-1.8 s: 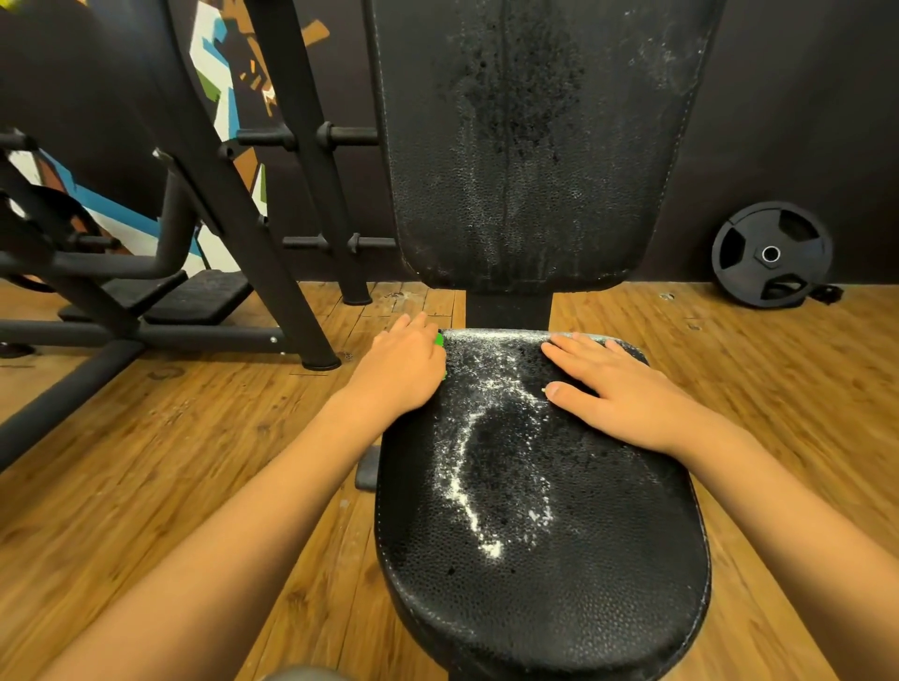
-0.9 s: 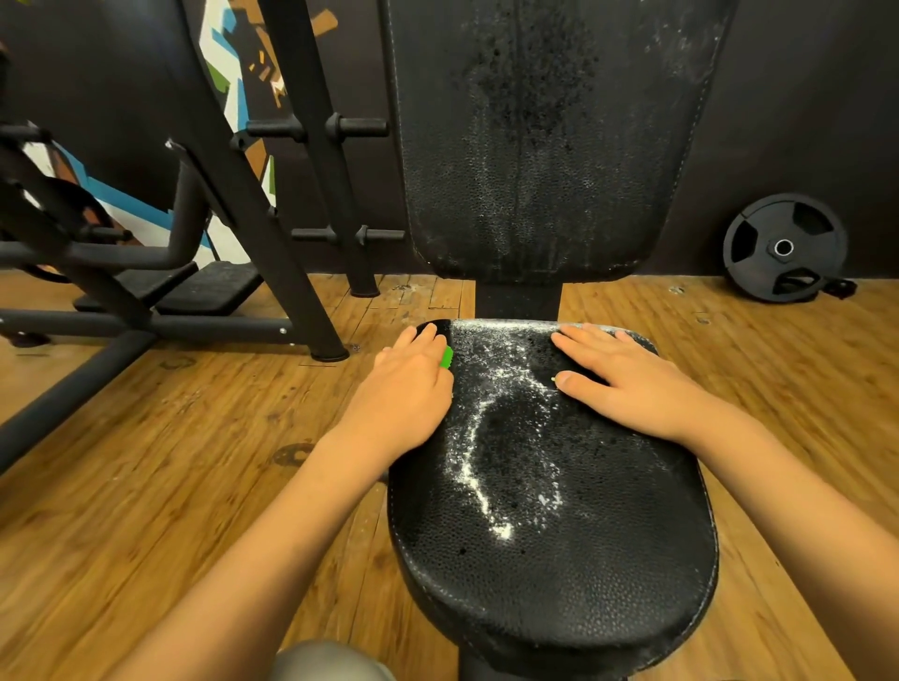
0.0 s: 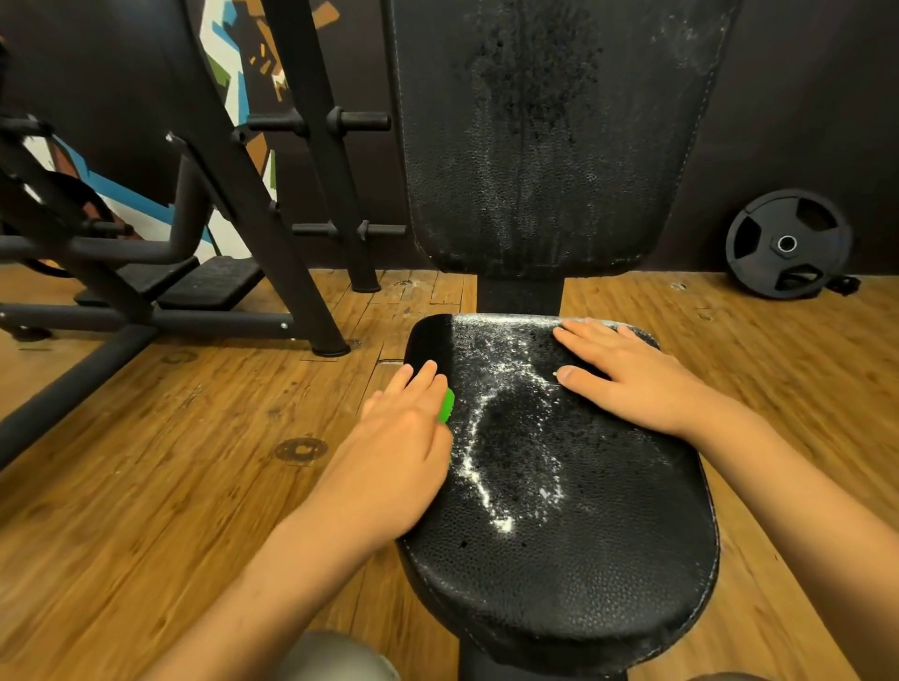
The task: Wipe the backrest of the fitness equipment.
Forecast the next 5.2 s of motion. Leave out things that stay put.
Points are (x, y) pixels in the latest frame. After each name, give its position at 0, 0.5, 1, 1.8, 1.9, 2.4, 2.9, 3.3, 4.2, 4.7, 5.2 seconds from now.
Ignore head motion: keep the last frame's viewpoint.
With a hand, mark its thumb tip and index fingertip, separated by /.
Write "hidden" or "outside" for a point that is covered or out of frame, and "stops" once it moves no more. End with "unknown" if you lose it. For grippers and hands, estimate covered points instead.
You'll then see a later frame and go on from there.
green cleaning cloth: (445, 406) (450, 394) (451, 371) (450, 340) (452, 333) (455, 333) (459, 322) (462, 342) (458, 376) (460, 368) (464, 377)
left hand: (441, 411)/(444, 357) (448, 400)/(444, 349) (449, 377)/(447, 334) (447, 347)/(446, 317) (450, 338)/(447, 308) (456, 339)/(447, 323) (460, 327)/(445, 318) (465, 344)/(453, 323) (476, 378)/(455, 328) (468, 367)/(452, 328) (472, 378)/(457, 335)

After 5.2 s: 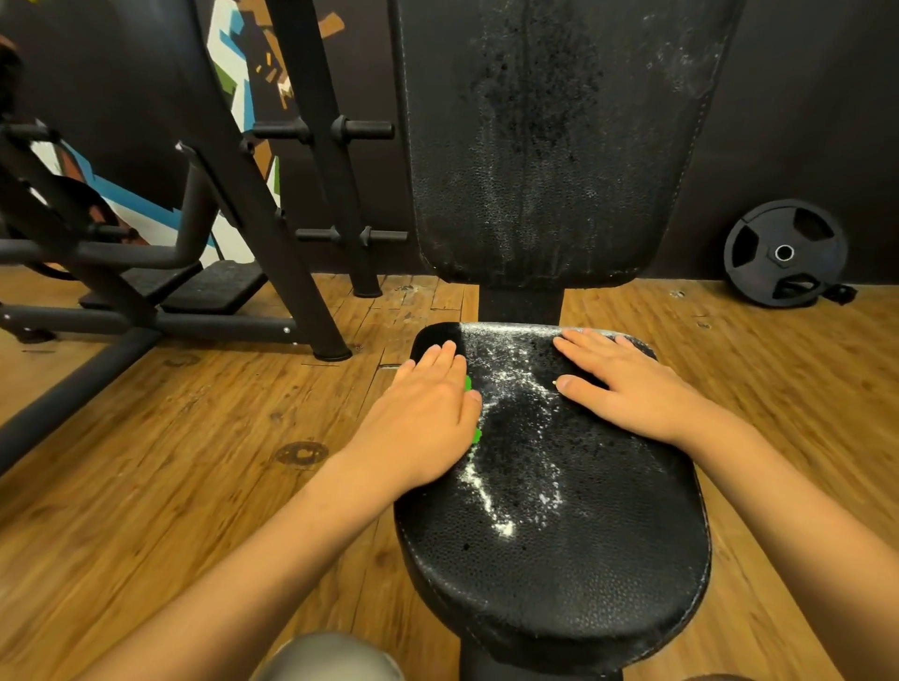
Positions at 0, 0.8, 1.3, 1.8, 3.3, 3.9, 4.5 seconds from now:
green cleaning cloth: (468, 385) (472, 353) (469, 344) (478, 351) (474, 365) (476, 384) (480, 398)
left hand: (475, 386)/(461, 344) (473, 357)/(462, 328) (469, 349)/(460, 321) (469, 323)/(458, 308) (477, 370)/(468, 333) (479, 390)/(472, 343) (482, 403)/(473, 353)

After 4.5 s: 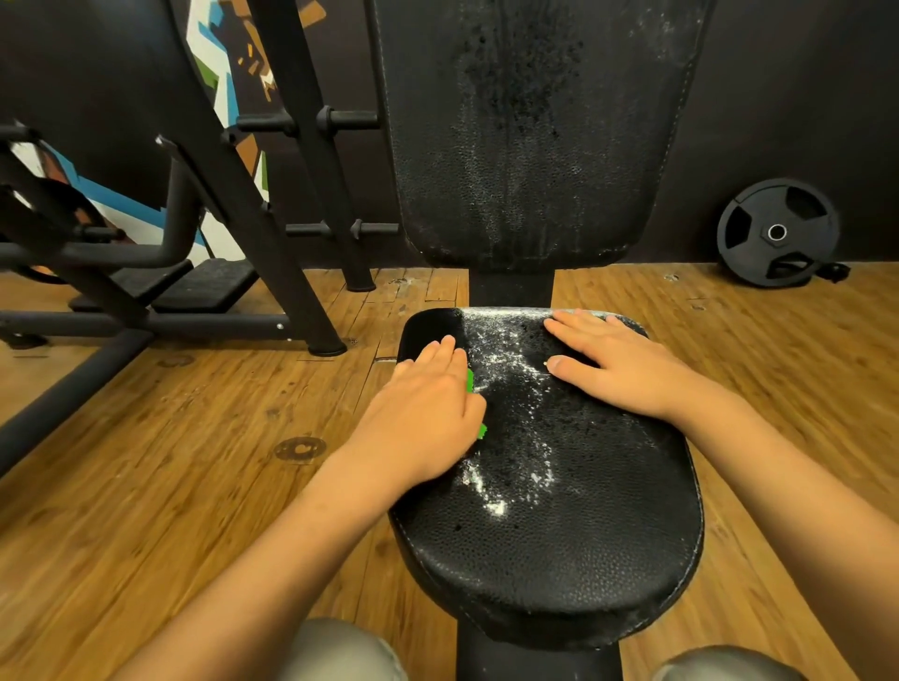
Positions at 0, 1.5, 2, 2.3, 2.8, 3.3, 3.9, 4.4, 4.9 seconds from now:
green cleaning cloth: (469, 381) (479, 339) (478, 349) (480, 339) (471, 330) (476, 355) (480, 359) (483, 345) (482, 370)
left hand: (472, 385)/(461, 336) (471, 308)/(457, 301) (464, 319)/(453, 316) (466, 311)/(453, 308) (469, 334)/(460, 310) (473, 362)/(471, 321) (480, 365)/(468, 324) (482, 350)/(472, 312) (485, 374)/(475, 328)

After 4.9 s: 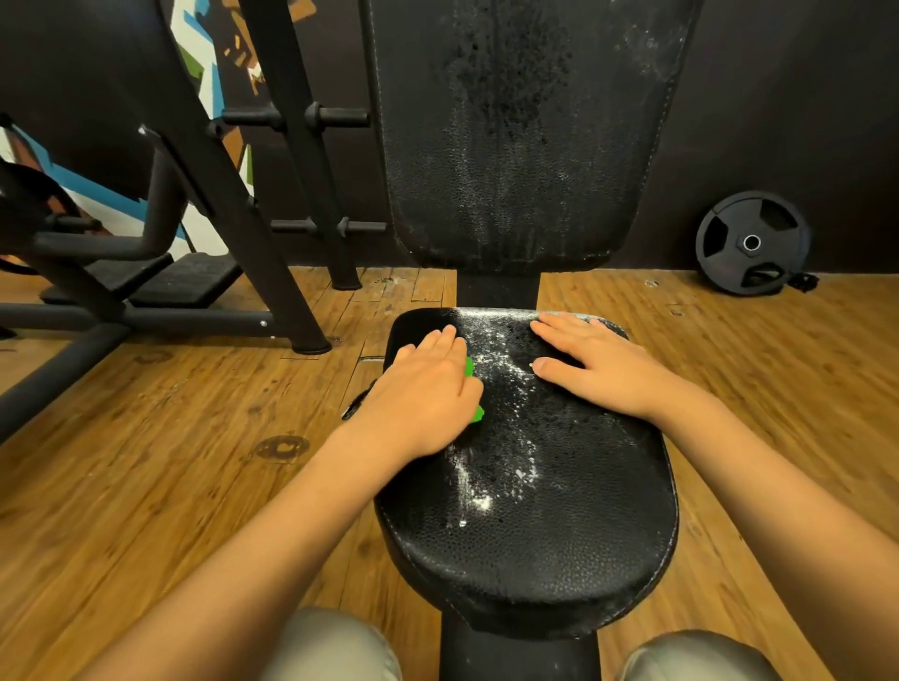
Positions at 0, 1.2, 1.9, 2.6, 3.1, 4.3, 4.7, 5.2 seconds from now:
green cleaning cloth: (468, 369) (474, 437) (480, 348) (481, 356) (479, 342) (488, 337) (473, 353) (478, 376)
left hand: (471, 373)/(462, 328) (480, 442)/(470, 371) (468, 315)/(455, 325) (473, 324)/(461, 317) (478, 347)/(471, 314) (478, 308)/(461, 319) (475, 355)/(468, 317) (481, 380)/(472, 333)

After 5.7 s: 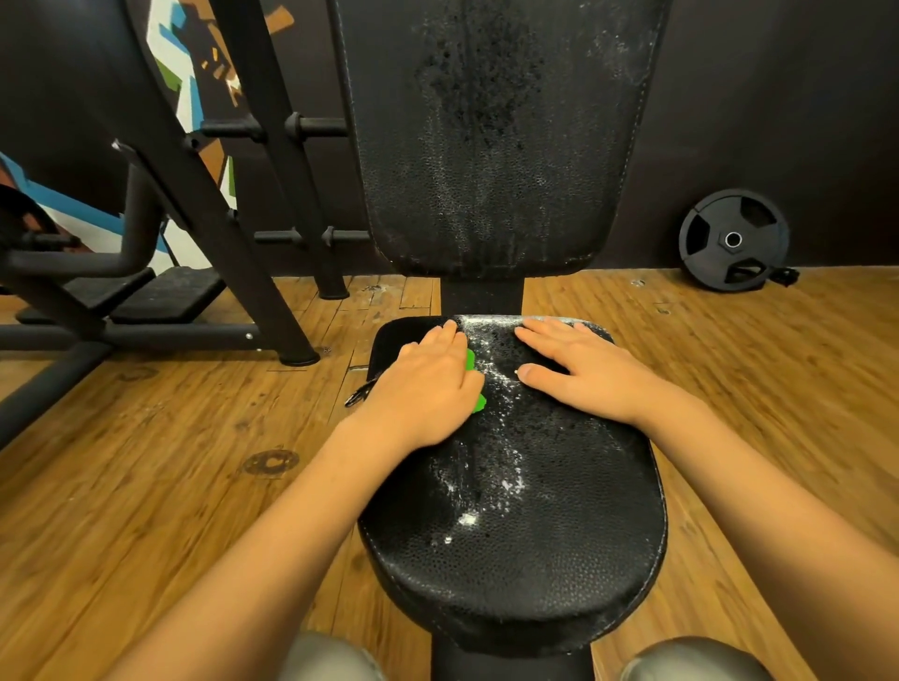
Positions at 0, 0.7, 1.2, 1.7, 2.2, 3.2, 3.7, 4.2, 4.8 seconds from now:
green cleaning cloth: (469, 362) (470, 398) (471, 411) (465, 422) (471, 449) (473, 365) (474, 339) (489, 354) (489, 356)
left hand: (471, 366)/(460, 326) (473, 404)/(462, 350) (473, 420)/(462, 360) (473, 431)/(452, 371) (475, 456)/(460, 382) (474, 368)/(463, 328) (476, 345)/(460, 315) (478, 324)/(461, 308) (480, 318)/(463, 309)

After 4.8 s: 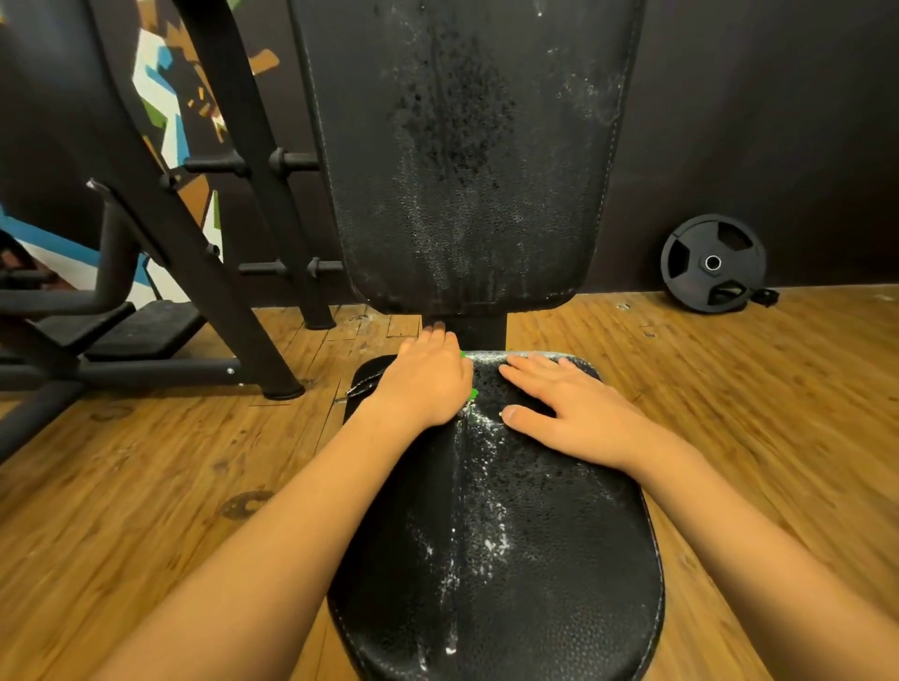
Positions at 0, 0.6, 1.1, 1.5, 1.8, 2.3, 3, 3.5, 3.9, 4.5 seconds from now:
green cleaning cloth: (472, 393) (478, 390) (468, 378) (471, 374) (471, 388) (440, 413) (406, 405) (412, 396) (416, 395) (420, 391)
left hand: (462, 355)/(445, 345) (469, 352)/(451, 330) (470, 377)/(455, 341) (474, 378)/(459, 344) (484, 388)/(459, 345) (443, 457)/(394, 374) (449, 465)/(372, 378) (455, 479)/(381, 385) (457, 481)/(384, 384) (453, 473)/(389, 381)
right hand: (502, 408)/(498, 359) (502, 408)/(496, 358) (502, 407)/(498, 358) (503, 409)/(499, 359) (505, 404)/(498, 358) (544, 387)/(510, 360) (398, 404)/(399, 360) (414, 391)/(412, 353) (418, 394)/(420, 358) (423, 391)/(426, 359)

